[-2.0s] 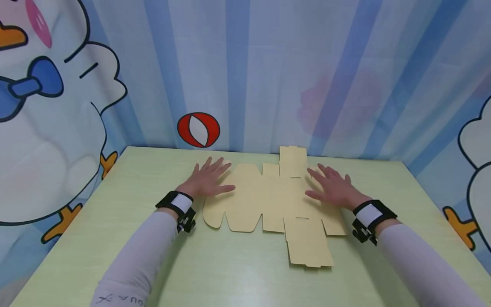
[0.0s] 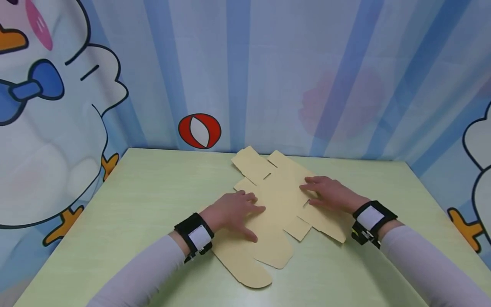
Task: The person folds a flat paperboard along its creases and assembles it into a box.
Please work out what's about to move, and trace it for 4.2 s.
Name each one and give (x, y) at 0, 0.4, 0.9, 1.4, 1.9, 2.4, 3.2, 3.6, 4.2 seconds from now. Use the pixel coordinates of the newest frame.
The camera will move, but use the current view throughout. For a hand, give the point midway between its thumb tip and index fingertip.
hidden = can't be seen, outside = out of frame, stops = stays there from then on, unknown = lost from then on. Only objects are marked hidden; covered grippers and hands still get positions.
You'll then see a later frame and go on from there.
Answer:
tan die-cut paperboard box blank: (276, 207) (269, 204) (271, 202) (273, 199) (273, 197) (274, 196) (274, 195) (274, 196) (273, 191)
left hand: (260, 220) (262, 218) (260, 221) (260, 218) (272, 214) stops
right hand: (301, 192) (292, 197) (292, 195) (289, 196) (287, 201) (297, 171) (299, 166) (301, 162) (306, 154)

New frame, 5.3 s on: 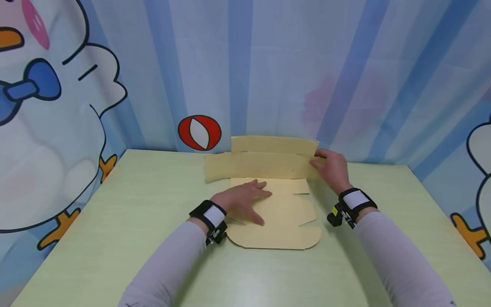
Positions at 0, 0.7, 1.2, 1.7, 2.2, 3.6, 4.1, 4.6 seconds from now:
left hand: (266, 205) (278, 153) (272, 143) (267, 150) (264, 158) (270, 163) stops
right hand: (307, 159) (308, 158) (307, 159) (306, 158) (307, 159) (306, 159) (303, 157) (293, 167)

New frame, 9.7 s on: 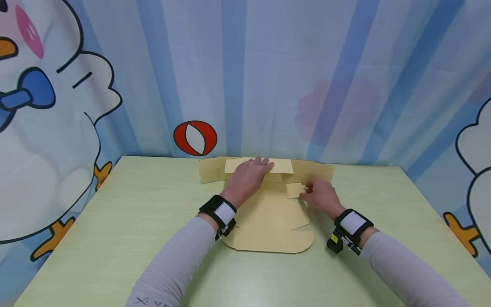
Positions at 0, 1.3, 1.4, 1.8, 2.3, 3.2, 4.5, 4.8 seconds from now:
right hand: (299, 189) (284, 182) (283, 184) (280, 188) (277, 186) (281, 190) (305, 165) (306, 167)

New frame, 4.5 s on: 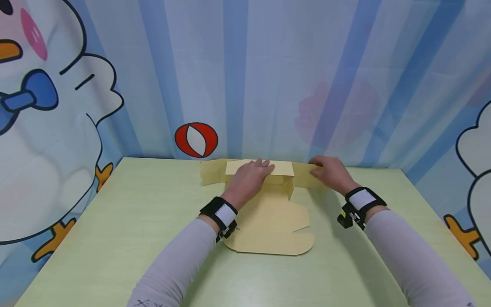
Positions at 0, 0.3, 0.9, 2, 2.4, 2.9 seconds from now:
right hand: (305, 166) (306, 169) (305, 176) (302, 180) (296, 182) (289, 178)

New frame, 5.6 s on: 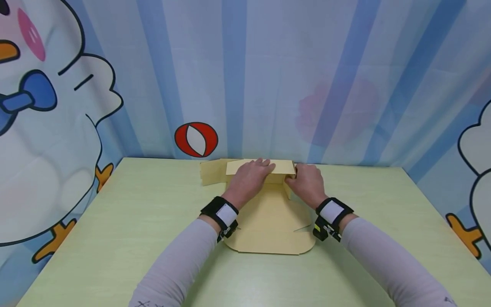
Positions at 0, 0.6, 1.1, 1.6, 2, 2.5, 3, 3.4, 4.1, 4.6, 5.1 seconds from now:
left hand: (269, 168) (269, 168) (268, 168) (269, 168) (268, 168) (268, 168) (266, 171) (257, 171) stops
right hand: (287, 176) (288, 174) (288, 174) (288, 174) (287, 174) (282, 165) (277, 166) (284, 167) (278, 167) stops

